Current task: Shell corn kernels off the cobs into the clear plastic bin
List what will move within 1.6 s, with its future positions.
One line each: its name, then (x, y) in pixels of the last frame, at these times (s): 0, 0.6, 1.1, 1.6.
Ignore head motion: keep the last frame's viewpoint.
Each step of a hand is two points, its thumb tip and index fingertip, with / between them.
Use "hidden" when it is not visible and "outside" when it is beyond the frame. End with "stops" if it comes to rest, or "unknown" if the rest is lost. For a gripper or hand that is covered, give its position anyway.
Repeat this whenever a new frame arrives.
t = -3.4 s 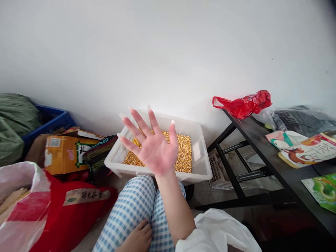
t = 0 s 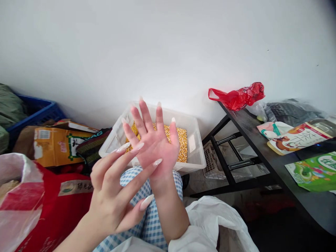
left hand: (148, 202)/(154, 166) (146, 195)/(154, 166) (148, 193)/(156, 165) (145, 196)/(156, 166)

